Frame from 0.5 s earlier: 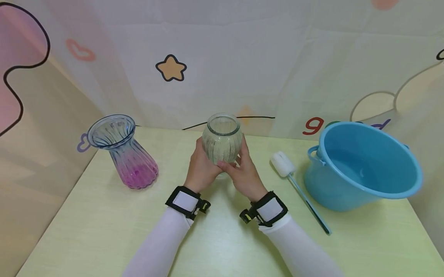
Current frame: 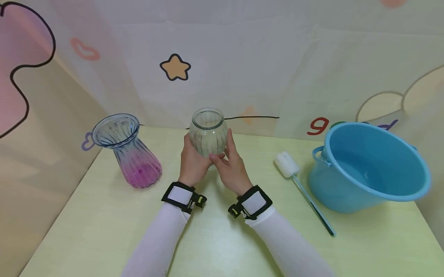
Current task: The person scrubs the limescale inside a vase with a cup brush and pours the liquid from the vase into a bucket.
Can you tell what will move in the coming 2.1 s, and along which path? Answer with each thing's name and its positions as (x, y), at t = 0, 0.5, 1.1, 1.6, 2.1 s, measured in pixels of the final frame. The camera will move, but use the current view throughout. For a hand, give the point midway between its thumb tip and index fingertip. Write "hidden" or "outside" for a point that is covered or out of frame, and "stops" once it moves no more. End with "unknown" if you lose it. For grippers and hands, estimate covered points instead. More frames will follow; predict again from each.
clear ribbed glass vase: (208, 135) (190, 131) (179, 129) (175, 128) (174, 126)
left hand: (213, 142) (199, 136) (187, 134) (183, 132) (180, 131)
right hand: (223, 141) (210, 140) (203, 131) (198, 129) unknown

